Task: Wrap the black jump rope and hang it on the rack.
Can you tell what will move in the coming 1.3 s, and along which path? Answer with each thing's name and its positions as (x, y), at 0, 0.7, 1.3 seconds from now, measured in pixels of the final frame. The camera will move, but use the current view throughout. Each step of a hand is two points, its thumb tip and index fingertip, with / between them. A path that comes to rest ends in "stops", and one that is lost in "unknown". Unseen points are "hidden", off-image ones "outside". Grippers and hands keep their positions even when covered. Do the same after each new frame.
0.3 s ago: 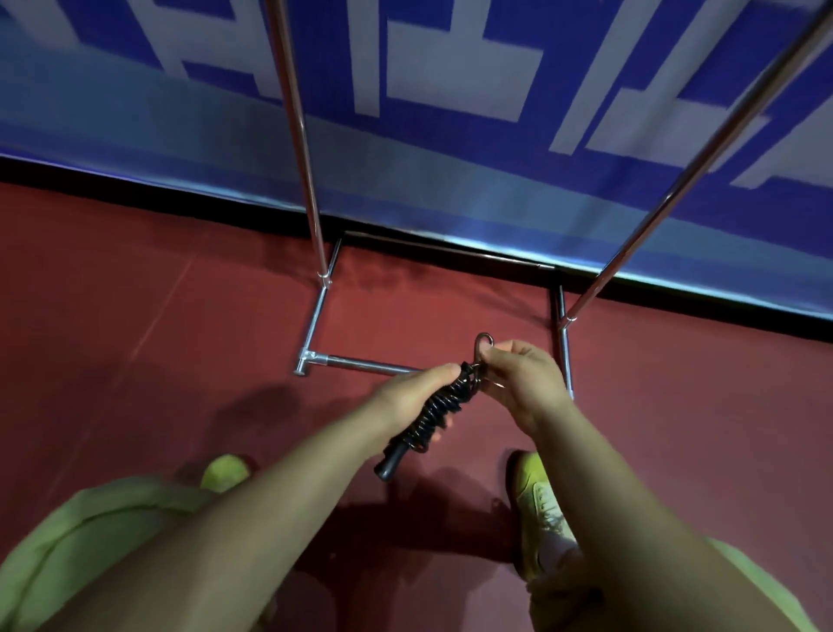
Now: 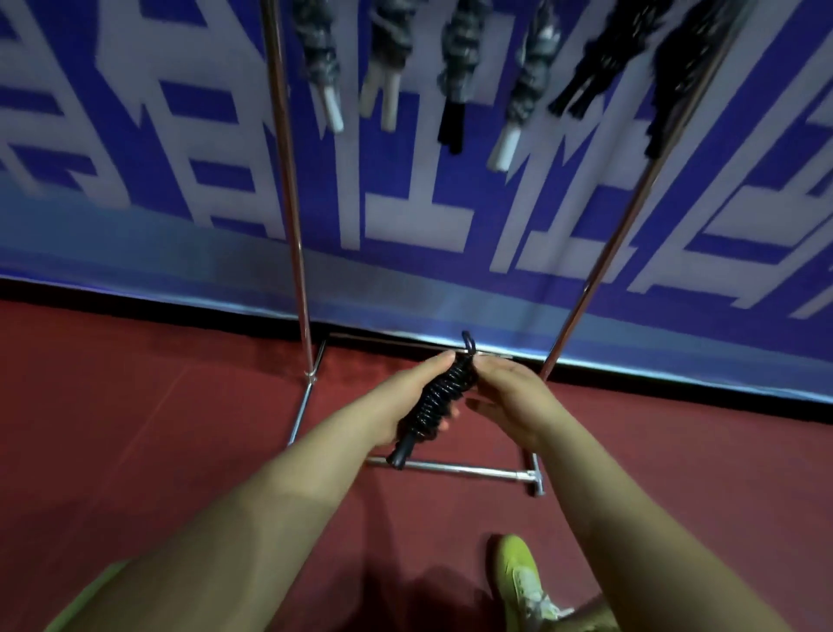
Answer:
wrapped black jump rope: (436, 401) (528, 155) (538, 37)
left hand: (453, 352)/(464, 393) (556, 72)/(547, 158) outside/(521, 14)
right hand: (468, 359)/(458, 366) (581, 81)/(562, 90) outside

